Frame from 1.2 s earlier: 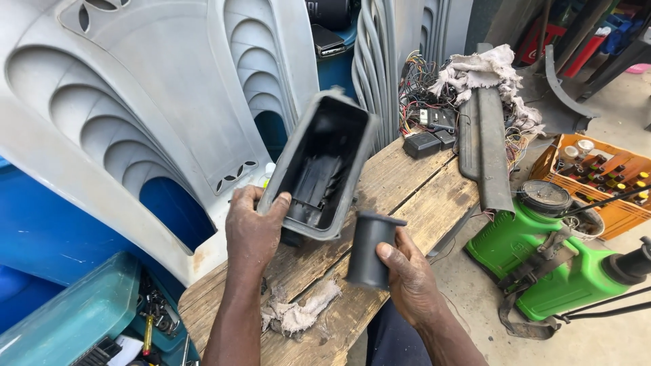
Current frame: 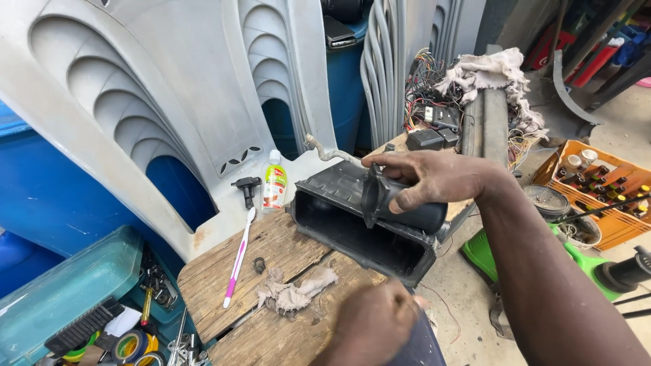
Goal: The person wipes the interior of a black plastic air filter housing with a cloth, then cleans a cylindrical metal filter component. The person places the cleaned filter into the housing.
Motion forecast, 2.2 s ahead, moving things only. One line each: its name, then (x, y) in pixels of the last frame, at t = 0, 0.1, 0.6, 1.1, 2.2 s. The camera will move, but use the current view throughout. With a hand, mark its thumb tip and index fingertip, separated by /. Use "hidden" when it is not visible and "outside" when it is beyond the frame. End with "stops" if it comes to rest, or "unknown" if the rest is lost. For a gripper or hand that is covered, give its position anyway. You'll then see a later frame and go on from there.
black plastic air filter housing: (361, 222) (361, 222) (379, 201) (368, 197) (368, 197)
black cylindrical filter tube with flange: (404, 203) (409, 203) (404, 287) (375, 241) (368, 212)
left hand: (416, 293)/(407, 301) (376, 255)/(372, 250) (354, 207)/(346, 195) (353, 234)/(346, 222) (355, 241)/(344, 231)
right hand: (392, 209)/(362, 158) (400, 210)/(370, 156) (393, 290)/(376, 227) (393, 225)/(403, 236) (416, 224)/(418, 217)

